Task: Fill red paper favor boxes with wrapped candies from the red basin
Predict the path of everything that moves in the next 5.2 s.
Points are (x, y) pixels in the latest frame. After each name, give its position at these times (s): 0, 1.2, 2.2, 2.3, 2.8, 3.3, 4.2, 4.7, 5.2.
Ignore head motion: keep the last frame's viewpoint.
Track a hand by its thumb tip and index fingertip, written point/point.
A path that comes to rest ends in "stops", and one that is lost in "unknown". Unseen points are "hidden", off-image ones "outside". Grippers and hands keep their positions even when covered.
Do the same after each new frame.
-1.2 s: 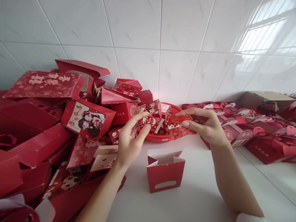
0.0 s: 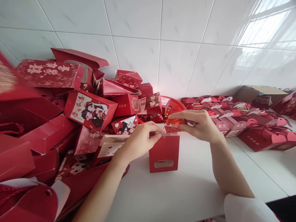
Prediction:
red favor box with slot window: (164, 152) (166, 157) (166, 158) (166, 158) (166, 156) (166, 154) (175, 149) hidden hidden
red patterned candy packet: (174, 125) (172, 137) (166, 136) (169, 137) (165, 138) hidden hidden hidden hidden
left hand: (161, 134)/(166, 134) (163, 144)/(164, 143) (164, 146)/(170, 135) (165, 146)/(170, 134) (164, 143)/(166, 129) (164, 138)/(164, 124) (167, 148)/(169, 146) (167, 150)/(171, 145) (179, 174)/(183, 167)
right hand: (177, 122)/(167, 119) (169, 143)/(170, 141) (162, 133)/(167, 135) (163, 132)/(167, 135) (179, 139)/(175, 126) (174, 152)/(174, 128) (188, 138)/(185, 138) unknown

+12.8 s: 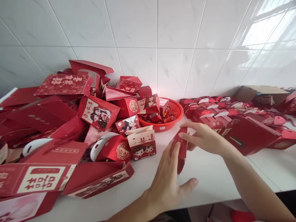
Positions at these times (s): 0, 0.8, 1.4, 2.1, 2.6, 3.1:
red favor box with slot window: (179, 150) (173, 157) (172, 160) hidden hidden (174, 158)
left hand: (192, 178)/(179, 142) (165, 140)/(169, 137) (163, 149)/(168, 146) unknown
right hand: (180, 134)/(178, 133) (175, 139)/(186, 145) (157, 119)/(156, 122) (151, 124)/(148, 125) (156, 126)/(154, 125) (159, 117)/(158, 117)

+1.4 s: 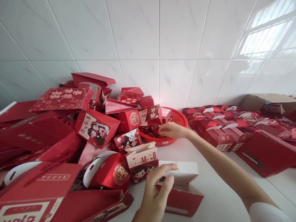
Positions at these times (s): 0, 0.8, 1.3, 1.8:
right hand: (161, 133)/(159, 137) (154, 137)/(150, 139) (159, 139)/(157, 138) (163, 130)/(162, 129)

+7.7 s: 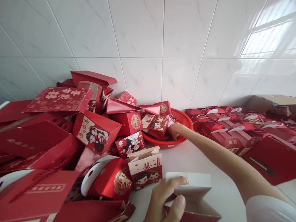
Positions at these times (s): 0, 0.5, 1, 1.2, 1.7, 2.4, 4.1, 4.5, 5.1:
red favor box with slot window: hidden hidden hidden (179, 185) (182, 189) (183, 193) (185, 190) (185, 189) (187, 196)
small dark red wrapped candies: hidden hidden (177, 118) (193, 120) (195, 152) hidden hidden hidden hidden
right hand: (173, 142)/(170, 137) (176, 134)/(175, 132) (172, 121)/(178, 123) (184, 114)/(191, 119) (175, 167)/(182, 163) (183, 167)/(174, 172) (181, 135)/(177, 132) unknown

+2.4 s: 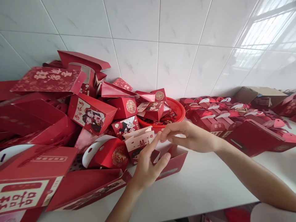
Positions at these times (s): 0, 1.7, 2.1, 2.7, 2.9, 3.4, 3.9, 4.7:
red favor box with slot window: (170, 160) (172, 159) (172, 158) (174, 162) (174, 164) (170, 161) (171, 162) (243, 151)
left hand: (168, 152)/(162, 132) (166, 156)/(161, 139) (166, 156)/(161, 140) (169, 158)/(163, 134) (170, 158)/(163, 135) (164, 154)/(155, 131) (162, 150)/(165, 150) (172, 159)/(172, 146)
right hand: (171, 139)/(162, 142) (173, 121)/(170, 118) unknown

